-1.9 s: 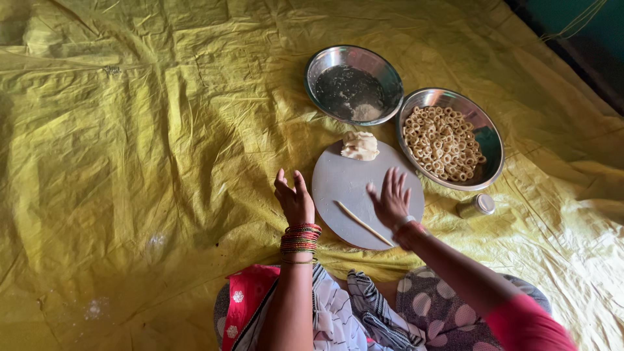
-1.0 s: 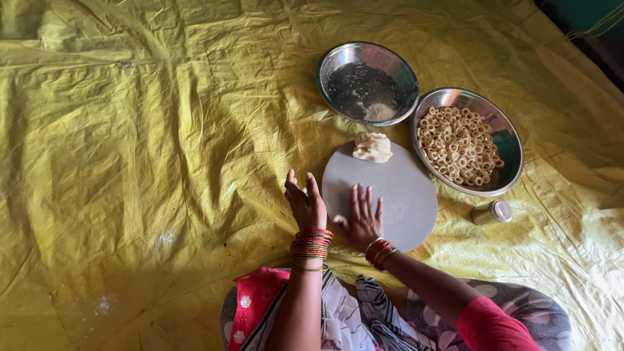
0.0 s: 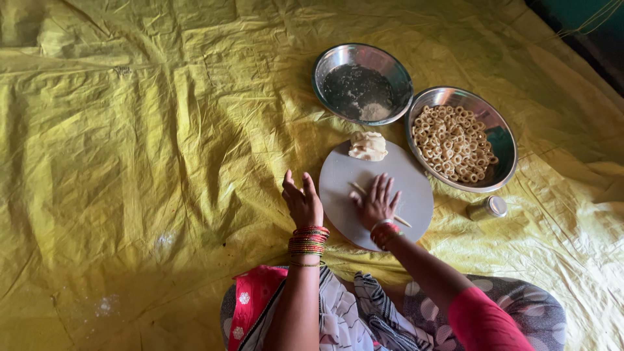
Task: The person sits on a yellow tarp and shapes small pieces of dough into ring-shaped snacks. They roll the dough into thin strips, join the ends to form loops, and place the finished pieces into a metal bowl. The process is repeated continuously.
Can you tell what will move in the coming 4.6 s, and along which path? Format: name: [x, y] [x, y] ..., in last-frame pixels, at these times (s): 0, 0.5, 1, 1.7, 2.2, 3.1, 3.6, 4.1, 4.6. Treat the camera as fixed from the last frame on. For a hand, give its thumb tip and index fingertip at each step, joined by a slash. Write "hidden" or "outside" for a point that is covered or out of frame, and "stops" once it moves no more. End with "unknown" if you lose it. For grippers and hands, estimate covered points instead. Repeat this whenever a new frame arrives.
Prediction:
thin dough strip: [381, 205] [370, 223] [375, 212] [374, 199] [374, 214] [363, 219] [363, 226] [367, 227] [355, 212]
left hand: [306, 174]/[286, 170] [305, 172]/[287, 169] [304, 173]/[286, 170] [304, 174]/[286, 170] [303, 174]/[286, 172] [334, 197]/[333, 190] [334, 209]/[335, 207] [342, 215]/[339, 217] [342, 191]/[343, 192]
right hand: [352, 193]/[379, 173] [332, 231]/[356, 200] [334, 195]/[358, 172] [364, 168]/[376, 159] [334, 231]/[357, 201] [375, 215]/[379, 206] [376, 207]/[375, 202] [360, 222]/[360, 203] [358, 217]/[352, 213]

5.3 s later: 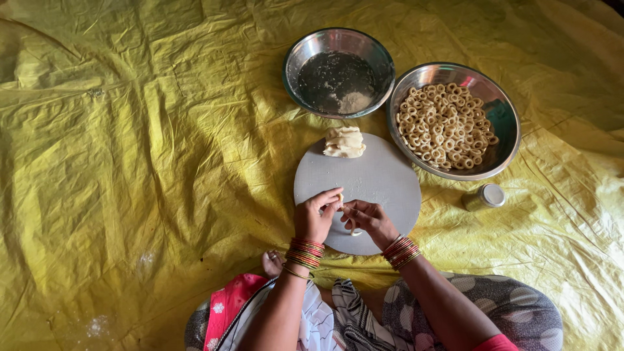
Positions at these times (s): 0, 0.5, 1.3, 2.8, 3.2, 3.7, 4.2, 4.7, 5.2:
thin dough strip: [346, 214] [352, 218] [361, 219] stops
small dough ring: hidden hidden [338, 201] [344, 207] stops
left hand: [339, 201]/[340, 186] [334, 205]/[352, 191] [338, 204]/[332, 186] [336, 204]/[337, 192] [342, 212]/[339, 193] [342, 219]/[342, 197] [343, 215]/[341, 196] [339, 214]/[338, 200] [334, 205]/[329, 197]
right hand: [348, 211]/[339, 211] [351, 211]/[345, 215] [358, 205]/[356, 196] [354, 207]/[344, 204] [355, 206]/[345, 206] [352, 214]/[345, 213] [351, 217]/[342, 207] [348, 217]/[341, 211] [353, 211]/[347, 208]

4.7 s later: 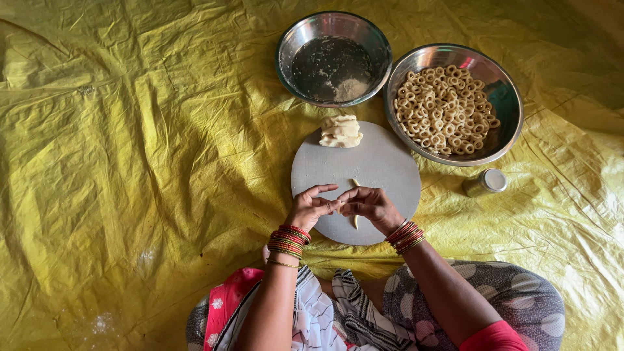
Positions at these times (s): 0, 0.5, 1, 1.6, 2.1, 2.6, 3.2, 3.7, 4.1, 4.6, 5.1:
thin dough strip: [356, 214] [356, 214] [356, 214] [360, 205] [345, 205] [338, 201] [336, 203] [339, 194] [338, 196] [345, 203] [343, 202]
left hand: [339, 204]/[337, 190] [333, 195]/[329, 187] [329, 194]/[327, 187] [329, 197]/[328, 191] [328, 197]/[327, 193] [328, 195]/[332, 191] [334, 196]/[333, 188] [331, 188]/[327, 181] [337, 192]/[334, 180] [333, 197]/[342, 178] [334, 197]/[343, 179]
right hand: [348, 207]/[340, 201] [352, 201]/[346, 197] [375, 179]/[380, 170] [354, 197]/[358, 186] [344, 203]/[345, 197] [344, 210]/[336, 193] [339, 208]/[333, 208] [344, 198]/[340, 192] [343, 202]/[339, 198] stops

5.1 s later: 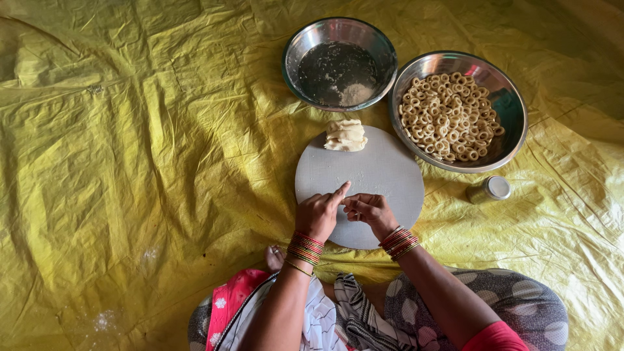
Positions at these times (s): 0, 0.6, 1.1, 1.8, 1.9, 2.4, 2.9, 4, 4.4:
thin dough strip: [347, 205] [360, 201] [356, 201] hidden hidden hidden [359, 205] [348, 205] [349, 199]
small dough ring: hidden [332, 192] [341, 197] [344, 201] [344, 201] [346, 201] [356, 186] hidden hidden
left hand: [337, 200]/[347, 182] [337, 194]/[327, 178] [343, 200]/[338, 186] [338, 197]/[340, 186] [338, 197]/[339, 185] [339, 197]/[333, 181] [329, 186]/[323, 175] [343, 210]/[345, 205] [345, 205]/[345, 199]
right hand: [350, 202]/[344, 205] [354, 201]/[353, 198] [355, 202]/[355, 194] [354, 192]/[343, 188] [354, 194]/[341, 194] [352, 200]/[346, 196] [368, 188]/[366, 187] [358, 204]/[355, 203] [362, 198]/[358, 192]

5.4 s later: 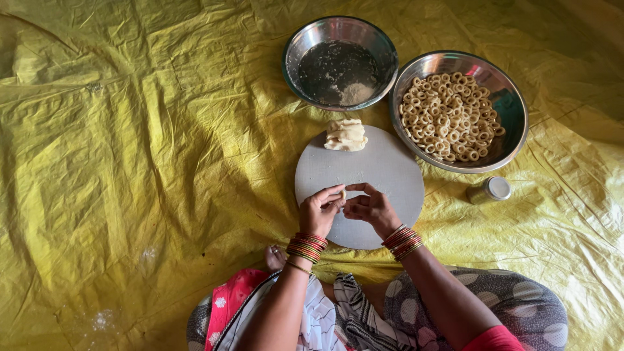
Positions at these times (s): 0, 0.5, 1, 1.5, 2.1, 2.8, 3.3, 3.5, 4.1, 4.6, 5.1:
thin dough strip: [344, 197] [345, 203] [344, 205] [366, 199] [361, 198] stops
left hand: [344, 201]/[343, 186] [337, 205]/[353, 189] [334, 203]/[341, 179] [343, 204]/[337, 186] [345, 203]/[340, 188] [343, 204]/[344, 188] [335, 198]/[340, 184] [339, 202]/[340, 185] [335, 197]/[334, 190] [321, 187]/[320, 183] [315, 177]/[315, 174]
right hand: [347, 207]/[347, 189] [349, 206]/[349, 189] [351, 204]/[352, 191] [361, 198]/[359, 187] [367, 195]/[365, 185] [364, 194]/[359, 186] [353, 198]/[342, 198] [352, 203]/[344, 203] [353, 206]/[347, 199] [404, 169]/[420, 148] [354, 141]/[358, 123]

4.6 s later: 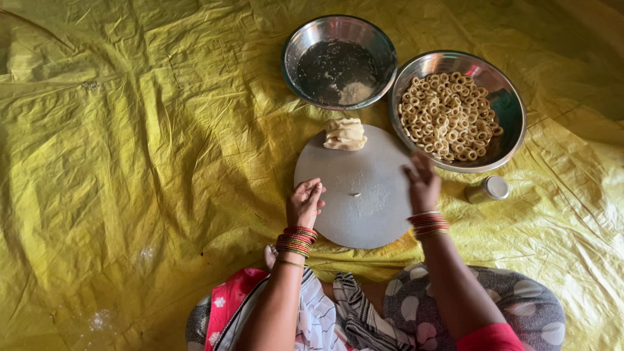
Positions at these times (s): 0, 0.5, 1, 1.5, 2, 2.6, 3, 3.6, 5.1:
small piece of dough: hidden hidden hidden [355, 186] [349, 198] [352, 199] [357, 192] [354, 193] hidden
left hand: [320, 184]/[319, 181] [314, 174]/[315, 171] [323, 178]/[321, 175] [347, 194]/[344, 187] [346, 202]/[344, 197] [348, 207]/[345, 205] [328, 188]/[333, 187] [331, 180]/[329, 179] [248, 202]/[243, 166]
right hand: [403, 166]/[419, 145] [353, 138]/[357, 121] [352, 146]/[352, 134] [355, 195]/[355, 181] [363, 188]/[345, 192] [359, 200]/[355, 192] [361, 194]/[359, 168] [353, 175]/[344, 165] [339, 198]/[368, 171]

